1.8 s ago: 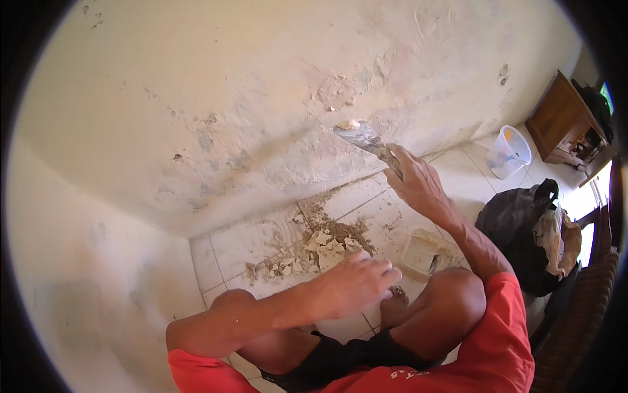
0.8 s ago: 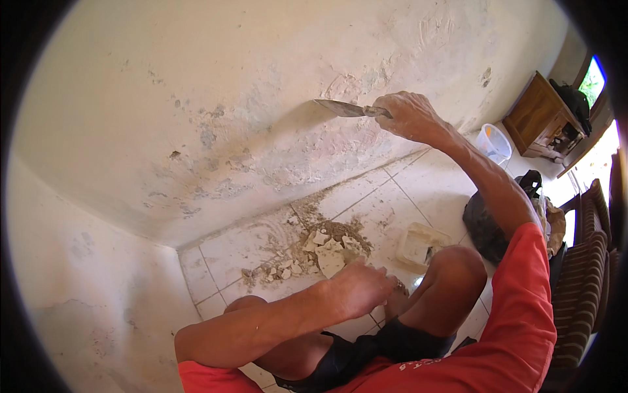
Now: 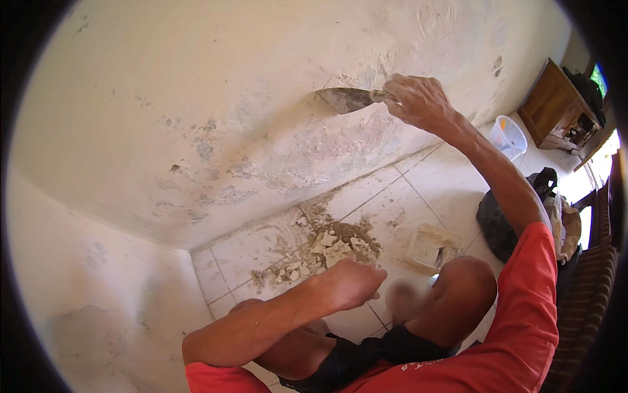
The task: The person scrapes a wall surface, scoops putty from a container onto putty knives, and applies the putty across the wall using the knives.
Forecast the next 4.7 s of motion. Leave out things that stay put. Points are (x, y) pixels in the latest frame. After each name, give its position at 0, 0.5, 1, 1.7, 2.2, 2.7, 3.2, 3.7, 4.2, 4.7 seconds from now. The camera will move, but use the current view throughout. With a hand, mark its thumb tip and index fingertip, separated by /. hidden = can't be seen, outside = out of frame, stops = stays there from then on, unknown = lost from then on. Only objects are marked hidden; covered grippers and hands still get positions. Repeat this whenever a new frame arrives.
metal putty knife with handle: (363, 98) (383, 86) (414, 71) (410, 117) (375, 113) (387, 84) (396, 31) (440, 28) (344, 123) (393, 104)
left hand: (375, 297)/(373, 280) (368, 291)/(364, 276) (364, 286)/(362, 270) (367, 284)/(360, 268) (367, 290)/(363, 272) (375, 290)/(372, 272) (373, 288)/(371, 269) (366, 281)/(367, 261) (365, 279)/(361, 256) (358, 280)/(355, 258)
right hand: (393, 97)/(395, 93) (412, 88)/(412, 80) (436, 76)/(440, 69) (432, 129)/(443, 123) (398, 123)/(405, 115) (410, 80)/(410, 68) (415, 16)/(416, 4) (468, 39)/(478, 26) (364, 137)/(376, 131) (411, 115)/(420, 110)

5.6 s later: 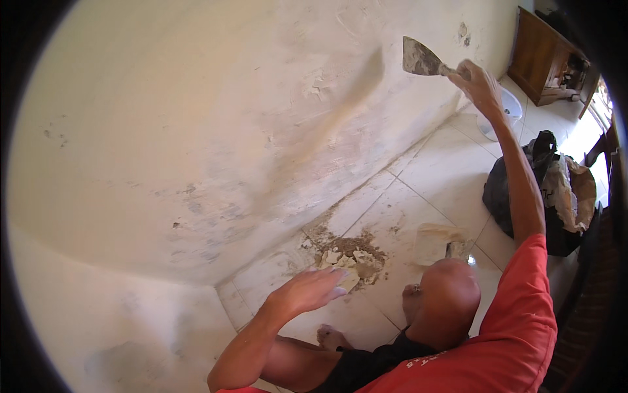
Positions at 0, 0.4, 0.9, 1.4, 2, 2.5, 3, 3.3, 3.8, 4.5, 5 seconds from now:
metal putty knife with handle: (438, 67) (436, 130) (413, 140) (419, 129) (418, 117) (365, 138) (341, 138) (320, 133) (307, 128) (245, 174) (302, 126)
left hand: (346, 293)/(343, 274) (345, 281)/(342, 261) (318, 271)/(315, 251) (294, 308)/(291, 285) (187, 196)/(181, 175) outside (175, 5)/outside (154, 34)/(159, 3) (171, 18)/outside stops
right hand: (450, 77)/(459, 77) (458, 145)/(435, 153) (430, 150)/(407, 162) (432, 138)/(414, 143) (431, 124)/(417, 124) (363, 149)/(356, 144) (332, 142)/(330, 145) (304, 140)/(310, 138) (296, 131)/(309, 122) (226, 196)/(254, 169) (288, 127)/(296, 124)

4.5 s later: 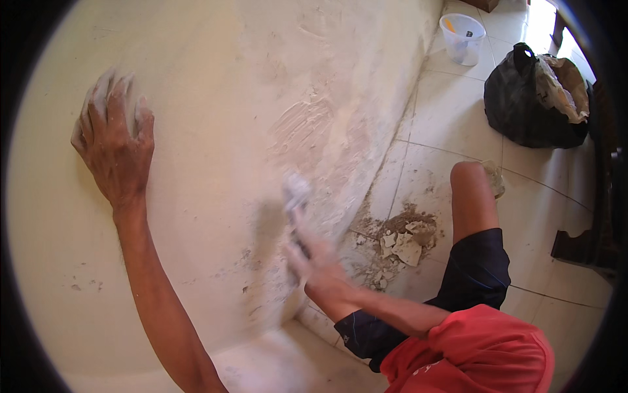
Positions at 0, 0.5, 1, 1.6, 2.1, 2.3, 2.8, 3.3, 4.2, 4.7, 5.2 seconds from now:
metal putty knife with handle: (295, 212) (322, 143) (299, 198) (306, 186) (349, 144) (324, 154) (290, 185) (313, 218) (315, 156) (355, 187) (292, 164)
left hand: (134, 105)/(127, 78) (135, 103)/(130, 76) (136, 102)/(127, 75) (138, 97)/(131, 72) (138, 98)/(132, 72) (136, 100)/(129, 75) (138, 98)/(131, 74) (140, 96)/(133, 72) (138, 111)/(128, 91) (140, 96)/(133, 74) (143, 92)/(132, 71)
right hand: (289, 241)/(299, 204) (311, 150)/(313, 142) (296, 228)/(300, 195) (306, 208)/(313, 179) (345, 150)/(344, 141) (320, 170)/(329, 147) (291, 216)/(295, 176) (320, 237)/(313, 211) (341, 166)/(312, 156) (356, 205)/(350, 179) (310, 187)/(290, 159)

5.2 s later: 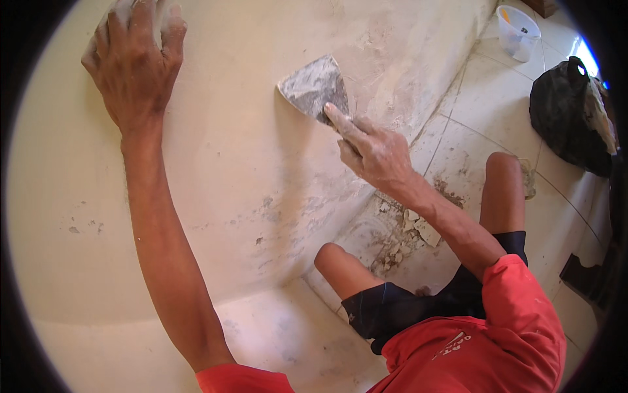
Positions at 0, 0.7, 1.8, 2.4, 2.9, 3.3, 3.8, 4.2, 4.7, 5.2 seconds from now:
metal putty knife with handle: (333, 114) (355, 133) (393, 134) (350, 167) (308, 183) (345, 161) (305, 197) (311, 171) (365, 141) (373, 146)
right hand: (348, 142)/(332, 107) (380, 156)/(359, 131) (386, 153)/(390, 131) (343, 195)/(355, 161) (295, 213)/(313, 177) (330, 176)/(331, 178) (299, 219)/(315, 174) (307, 193)/(323, 161) (366, 167)/(366, 137) (369, 166)/(371, 140)

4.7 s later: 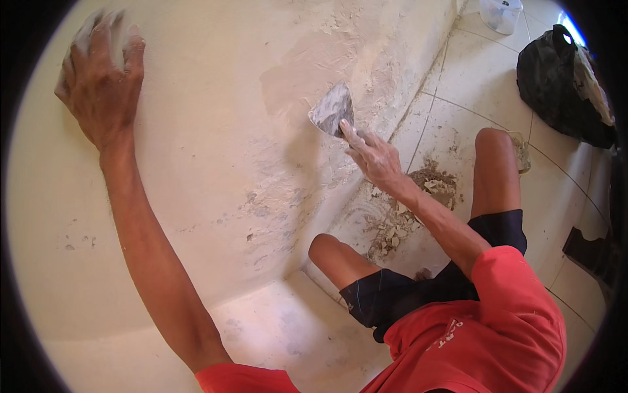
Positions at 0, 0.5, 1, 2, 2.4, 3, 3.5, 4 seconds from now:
metal putty knife with handle: (344, 128) (355, 132) (352, 119) (311, 149) (345, 152) (341, 173) (306, 184) (314, 153)
left hand: (129, 39)/(116, 18) (128, 38)/(118, 19) (129, 38)/(118, 19) (131, 38)/(120, 19) (126, 41)/(115, 23) (126, 45)/(111, 21) (119, 47)/(104, 28) (119, 50)/(106, 28)
right hand: (349, 154)/(344, 124) (354, 153)/(353, 125) (344, 131)/(346, 131) (301, 176)/(315, 139) (341, 173)/(351, 138) (337, 198)/(344, 162) (301, 209)/(313, 174) (304, 173)/(311, 150)

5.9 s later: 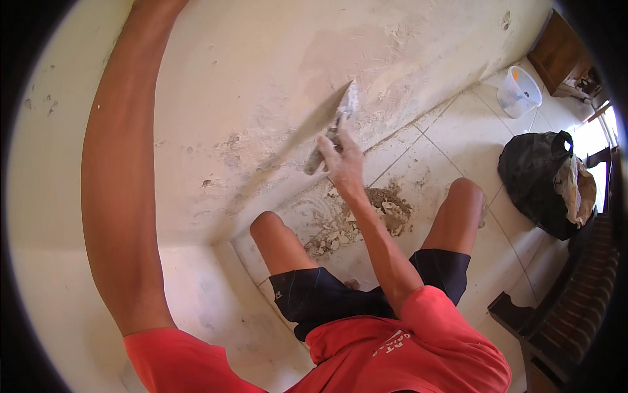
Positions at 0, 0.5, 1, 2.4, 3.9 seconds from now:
metal putty knife with handle: (337, 124) (350, 178) (430, 145) (400, 200) (407, 203)
flat rectangular metal scraper: (476, 212) (476, 212) (476, 212) (475, 214) (443, 193)
right hand: (321, 148)/(338, 123) (360, 202)/(347, 187) (457, 157)/(432, 158) (486, 196)/(487, 193) (453, 191)/(446, 187)

